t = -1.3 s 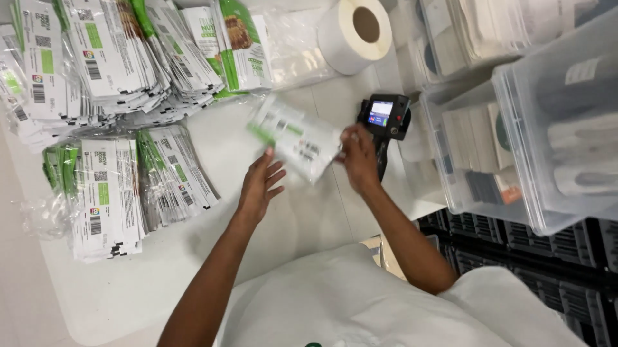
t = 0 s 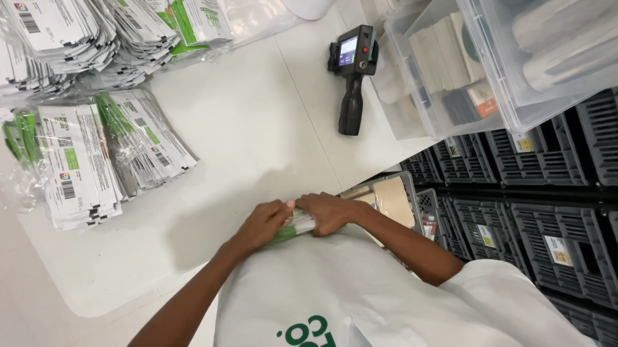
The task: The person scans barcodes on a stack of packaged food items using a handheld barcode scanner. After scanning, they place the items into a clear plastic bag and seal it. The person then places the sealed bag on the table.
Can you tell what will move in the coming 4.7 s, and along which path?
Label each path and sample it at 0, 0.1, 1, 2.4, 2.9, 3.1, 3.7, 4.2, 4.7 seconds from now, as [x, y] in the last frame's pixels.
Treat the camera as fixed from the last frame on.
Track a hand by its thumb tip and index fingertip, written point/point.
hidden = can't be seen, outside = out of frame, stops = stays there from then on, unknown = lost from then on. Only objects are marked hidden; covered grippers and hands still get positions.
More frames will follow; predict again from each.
stack of white and green pouches: [295, 226] [287, 226] [306, 167] [295, 165] stops
stack of white and green pouches: [200, 21] [200, 21] [200, 21] [258, 21] [290, 119] [315, 188] [309, 230] [302, 233] [290, 243]
clear plastic bag: [297, 224] [291, 222] hidden [298, 56] stops
clear plastic bag: [203, 26] [203, 26] [203, 26] [259, 18] [289, 115] [313, 185] [305, 227] [299, 231] [289, 239]
left hand: [291, 210]/[286, 225] [281, 196]/[277, 218] [297, 156]/[285, 155] [245, 55]/[232, 32] [285, 123]/[263, 93] [285, 168]/[291, 150] [284, 209]/[284, 212] [286, 219]/[288, 220] [282, 208]/[287, 230]
right hand: [315, 235]/[295, 213] [314, 233]/[291, 213] [336, 189]/[327, 148] [269, 31]/[280, 37] [287, 114]/[285, 107] [287, 168]/[293, 165] [299, 261]/[286, 213] [308, 260]/[288, 219] [314, 255]/[294, 227]

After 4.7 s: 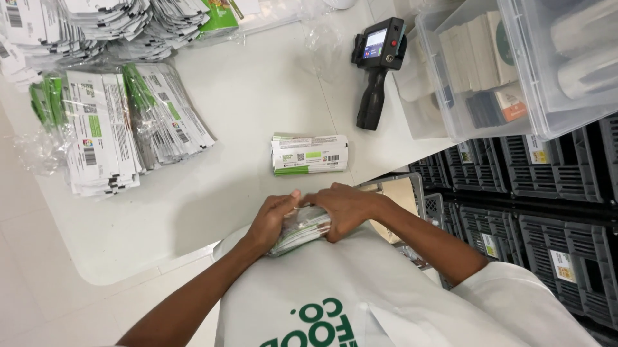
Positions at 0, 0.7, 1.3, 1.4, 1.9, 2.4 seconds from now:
stack of white and green pouches: [301, 230] [366, 114] [319, 148] [317, 150] [237, 161] [223, 178]
clear plastic bag: [301, 227] [382, 131] [366, 89] [363, 82] [351, 50] [348, 43]
scrap of clear plastic: hidden [233, 177] [219, 198] [217, 202] [208, 216] [249, 84]
left hand: [298, 194]/[301, 216] [206, 131]/[216, 166] [314, 135]/[300, 139] [323, 142]/[309, 149] [210, 165]/[209, 171] [256, 104]/[251, 93]
right hand: [329, 243]/[309, 214] [373, 150]/[385, 119] [340, 168]/[338, 123] [341, 168]/[335, 121] [351, 71]/[358, 59] [326, 93]/[336, 75]

